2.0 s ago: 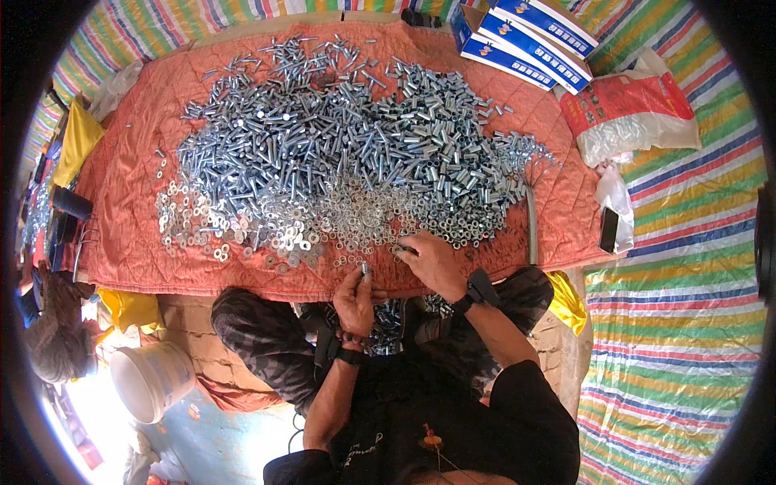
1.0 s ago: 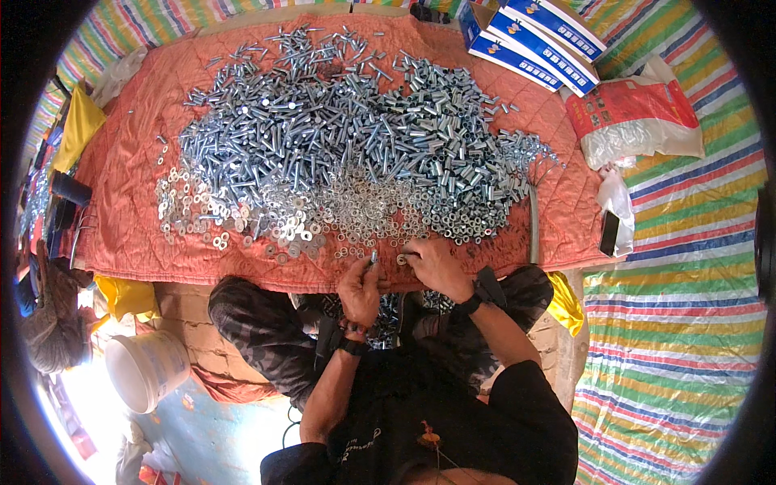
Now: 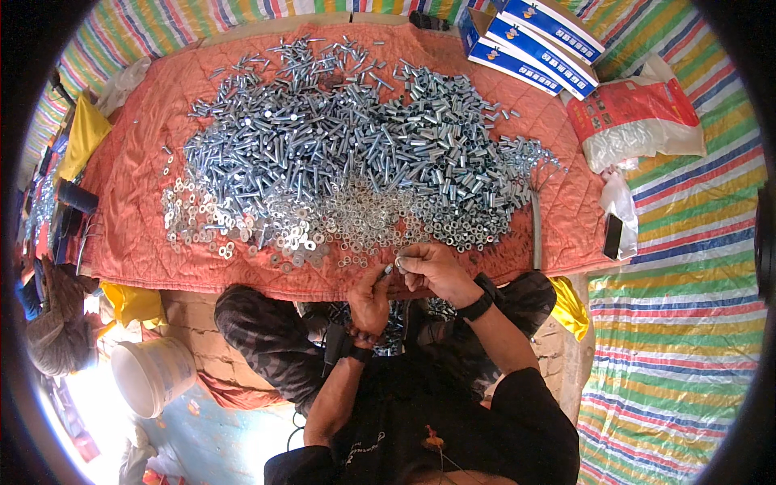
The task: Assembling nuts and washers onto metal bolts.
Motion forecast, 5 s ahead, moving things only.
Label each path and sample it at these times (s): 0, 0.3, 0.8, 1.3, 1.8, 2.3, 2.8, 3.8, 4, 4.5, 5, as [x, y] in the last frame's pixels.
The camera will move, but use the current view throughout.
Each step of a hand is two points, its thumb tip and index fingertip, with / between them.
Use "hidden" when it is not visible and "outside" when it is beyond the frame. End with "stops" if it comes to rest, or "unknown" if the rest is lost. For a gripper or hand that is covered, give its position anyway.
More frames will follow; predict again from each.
silver bolt: hidden hidden hidden hidden hidden hidden hidden hidden [406, 188] [408, 218] [368, 259]
silver hex nut: hidden hidden [416, 235] [400, 247] [388, 267] [391, 266] [387, 265] hidden hidden hidden hidden
left hand: [386, 277]/[388, 264] [386, 279]/[388, 266] [386, 275]/[386, 264] [385, 273]/[385, 262] [386, 276]/[386, 264] [386, 274]/[389, 265] [384, 275]/[386, 263] [385, 250]/[384, 244] [372, 187]/[360, 193] [360, 190]/[351, 195] [377, 259]/[375, 259]
right hand: [401, 260]/[396, 261] [396, 265]/[392, 263] [418, 238]/[419, 229] [402, 251]/[404, 247] [396, 270]/[390, 260] [395, 270]/[398, 255] [405, 292]/[405, 257] [413, 206]/[415, 201] [409, 193]/[416, 185] [400, 222]/[408, 220] [422, 199]/[428, 187]

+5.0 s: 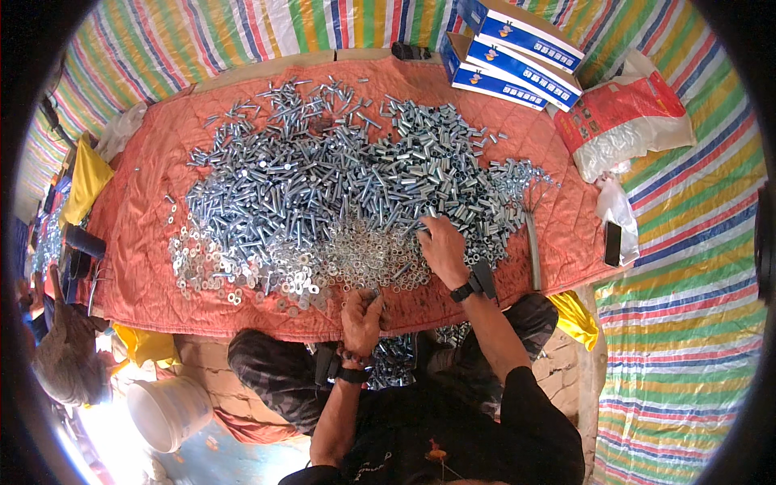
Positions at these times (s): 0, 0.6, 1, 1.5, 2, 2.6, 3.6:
silver bolt: [370, 298] [377, 301] [380, 296] [378, 299] [379, 303] [388, 324] [356, 321]
silver metal sleeve: [424, 227] [415, 262] [406, 282] [405, 305] [398, 307] [387, 327] [356, 326]
left hand: [378, 298]/[377, 297] [368, 298]/[368, 286] [365, 296]/[369, 287] [361, 301]/[363, 290] [361, 304]/[362, 296] [384, 328]/[393, 324] [355, 325]/[360, 324]
right hand: [418, 235]/[423, 223] [420, 259]/[414, 257] [412, 285]/[406, 271] [405, 310]/[394, 288] [403, 311]/[395, 291] [388, 320]/[391, 304] [365, 289]/[368, 284]

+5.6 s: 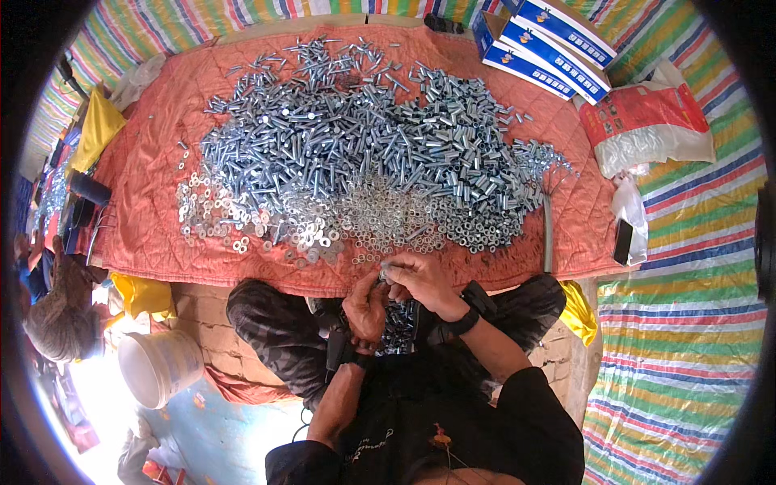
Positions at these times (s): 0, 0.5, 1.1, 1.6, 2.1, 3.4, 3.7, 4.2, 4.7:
silver hex nut: hidden hidden hidden [410, 230] [391, 261] [388, 258] [387, 259] hidden hidden
left hand: [377, 286]/[377, 271] [381, 276]/[381, 266] [386, 272]/[385, 263] [384, 269]/[382, 260] [385, 271]/[386, 260] [385, 267]/[386, 259] [385, 269]/[387, 262] [396, 288]/[394, 275] [386, 240]/[384, 238]
right hand: [389, 269]/[383, 267] [426, 229]/[426, 227] [413, 222]/[424, 217] [409, 236]/[418, 232] [395, 266]/[399, 261] [408, 276]/[407, 244] [422, 255]/[420, 245] [418, 231]/[419, 223] [400, 246]/[400, 240]

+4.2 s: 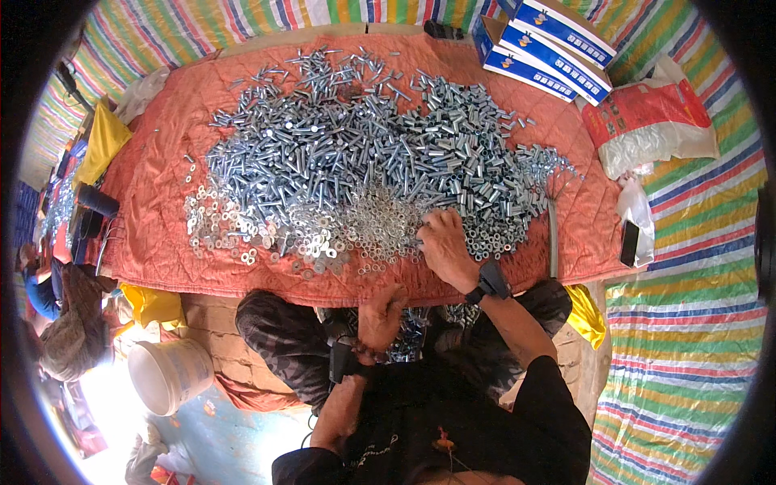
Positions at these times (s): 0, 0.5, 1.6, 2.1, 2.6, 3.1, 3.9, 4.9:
silver bolt: hidden [402, 253] [453, 262] [455, 264] [461, 259] stops
left hand: [402, 301]/[400, 288] [391, 254]/[389, 251] [429, 224]/[434, 227] [376, 188]/[381, 188] [313, 254]/[312, 252] [333, 241]/[322, 223] [354, 266]/[325, 242] [362, 276]/[326, 246]
right hand: [423, 243]/[424, 235] [405, 258]/[406, 253] [454, 265]/[451, 263] [449, 264]/[446, 262] [457, 262]/[455, 261] [458, 269]/[463, 263] stops

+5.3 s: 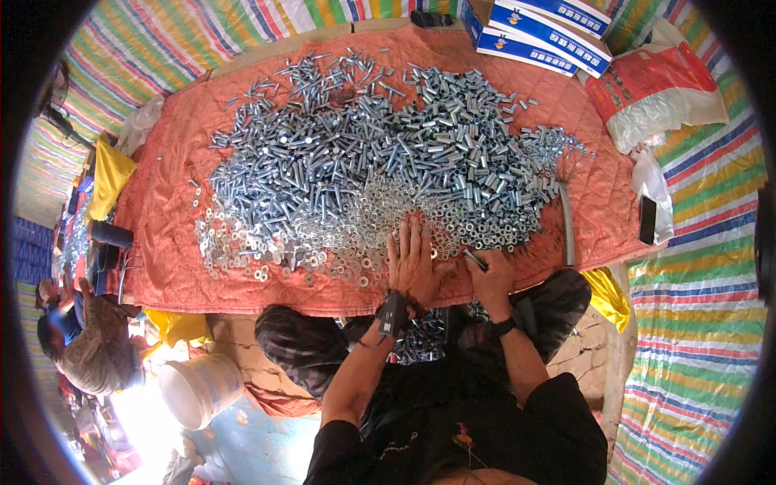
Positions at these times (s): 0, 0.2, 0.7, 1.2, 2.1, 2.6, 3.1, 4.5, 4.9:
silver bolt: [475, 259] [475, 260] [477, 261] [480, 257] [405, 262] [411, 255] [419, 268] [402, 300] [400, 304]
silver metal sleeve: hidden hidden hidden hidden [475, 207] [435, 242] [426, 262] [400, 304] [399, 308]
left hand: [447, 263]/[423, 226] [390, 265]/[356, 236] [339, 271]/[308, 255] [304, 258]/[296, 243] [396, 254]/[400, 247] [397, 257]/[401, 250] [408, 275]/[413, 270] [409, 301]/[410, 290] [408, 305]/[407, 294]
right hand: [470, 261]/[476, 257] [471, 261]/[477, 256] [470, 260]/[477, 257] [474, 259]/[479, 255] [468, 213]/[479, 206] [438, 246]/[436, 228] [429, 270]/[435, 250] [445, 270]/[450, 266] [428, 273]/[426, 265]

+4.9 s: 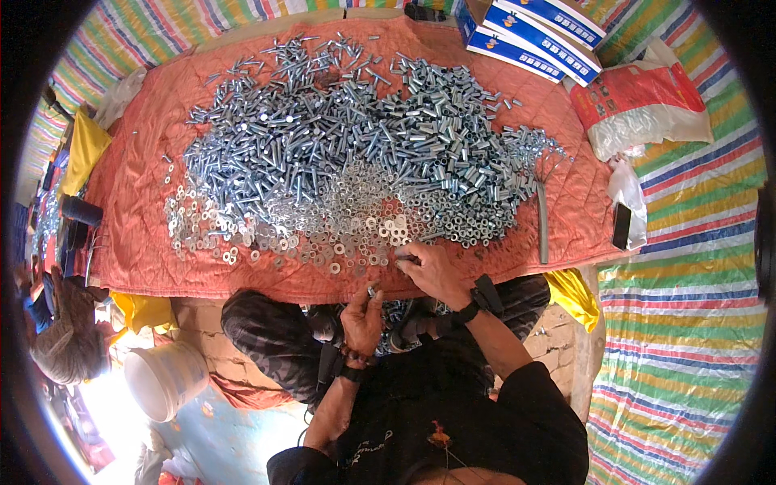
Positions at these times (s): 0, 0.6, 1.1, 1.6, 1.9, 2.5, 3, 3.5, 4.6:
silver bolt: [371, 293] [370, 291] [380, 290] [383, 290] [387, 284] [400, 280] stops
silver metal sleeve: [370, 297] [369, 296] [378, 295] [381, 295] [385, 289] [392, 290] [397, 291] [398, 288] hidden
flat silver washer: hidden hidden hidden [403, 245] [406, 254] [404, 274] [403, 282] stops
silver hex nut: hidden hidden hidden hidden hidden hidden [438, 244] [432, 247] [411, 279]
left hand: [380, 294]/[379, 284] [377, 292]/[376, 283] [387, 292]/[383, 280] [391, 292]/[387, 279] [392, 285]/[389, 271] [394, 287]/[397, 271] [406, 288]/[404, 280] [408, 284]/[405, 274] [404, 286]/[407, 271]
right hand: [401, 263]/[400, 255] [402, 265]/[401, 256] [412, 251]/[411, 243] [411, 249]/[410, 240] [411, 257]/[412, 259] [406, 273]/[405, 274] [441, 247]/[443, 242] [437, 252]/[443, 242] [411, 287]/[418, 276]

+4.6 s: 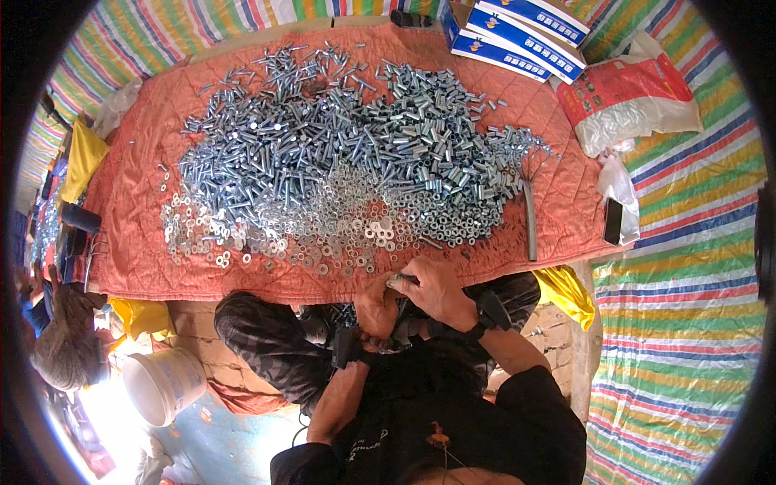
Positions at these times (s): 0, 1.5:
right hand: [397, 286]/[404, 276] [430, 284]/[415, 261]

